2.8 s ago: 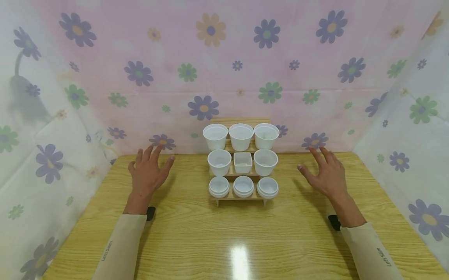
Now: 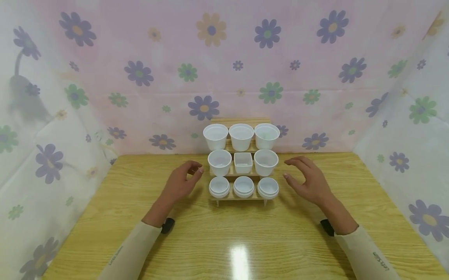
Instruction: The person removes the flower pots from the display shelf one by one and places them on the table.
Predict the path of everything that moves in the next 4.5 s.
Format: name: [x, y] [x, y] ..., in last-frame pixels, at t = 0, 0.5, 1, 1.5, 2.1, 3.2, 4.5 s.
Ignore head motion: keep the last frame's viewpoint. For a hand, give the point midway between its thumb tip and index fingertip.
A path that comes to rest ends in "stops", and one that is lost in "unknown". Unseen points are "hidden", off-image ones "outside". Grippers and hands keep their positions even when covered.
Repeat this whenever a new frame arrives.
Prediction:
left hand: [198, 167] [204, 173] [206, 182] [208, 184] stops
right hand: [281, 170] [278, 177] [271, 185] [268, 191] [267, 194] [267, 192] [264, 190]

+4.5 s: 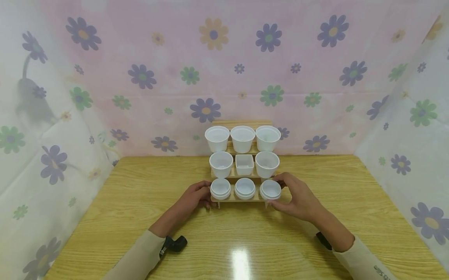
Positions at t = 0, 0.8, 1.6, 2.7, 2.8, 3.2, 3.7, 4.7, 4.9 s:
small round white pot: [270, 190] [272, 191] [269, 194] [257, 206] [255, 207] [248, 213] [246, 216] [237, 220] [235, 220]
right hand: [266, 192] [268, 193] [263, 194] [251, 208] [249, 209] [242, 215] [240, 216] [230, 221] [229, 222]

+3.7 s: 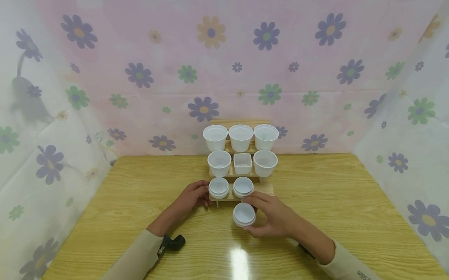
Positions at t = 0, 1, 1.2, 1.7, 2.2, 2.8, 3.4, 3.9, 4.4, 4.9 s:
small round white pot: [244, 215] [235, 218] [234, 219] [230, 219] [225, 219] [222, 219] [220, 217] [216, 216] stops
right hand: [238, 215] [229, 220] [227, 221] [224, 220] [218, 220] [216, 219] [215, 216] [217, 215] [221, 213] [234, 208]

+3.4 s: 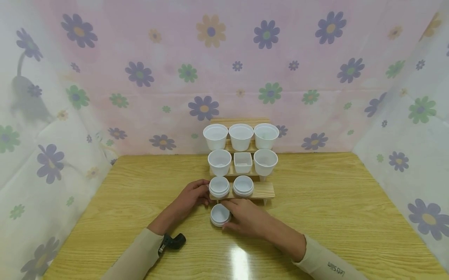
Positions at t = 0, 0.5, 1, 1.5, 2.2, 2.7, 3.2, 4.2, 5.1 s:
right hand: [216, 215] [217, 214] [221, 212] [234, 206] [245, 193] [240, 190] stops

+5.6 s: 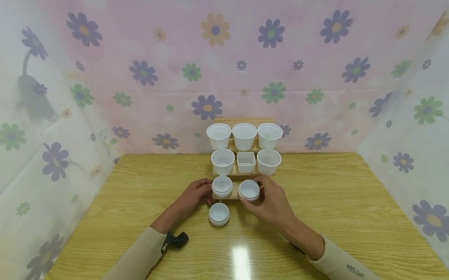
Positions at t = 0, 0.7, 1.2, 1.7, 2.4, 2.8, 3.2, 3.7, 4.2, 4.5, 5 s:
small round white pot: [249, 191] [249, 195] [248, 199] [246, 202] [245, 206] [244, 208] [243, 210] stops
right hand: [242, 192] [242, 196] [241, 201] [241, 204] [240, 209] [238, 211] [238, 212] stops

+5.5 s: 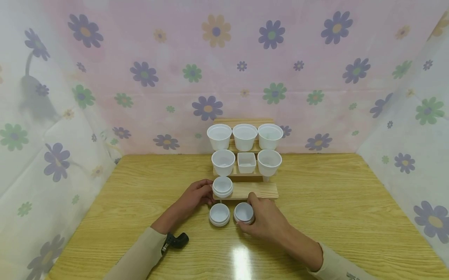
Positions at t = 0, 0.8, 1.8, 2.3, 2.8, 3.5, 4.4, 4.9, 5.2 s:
right hand: [238, 216] [240, 215] [237, 205] [234, 199] [231, 195] [221, 190] stops

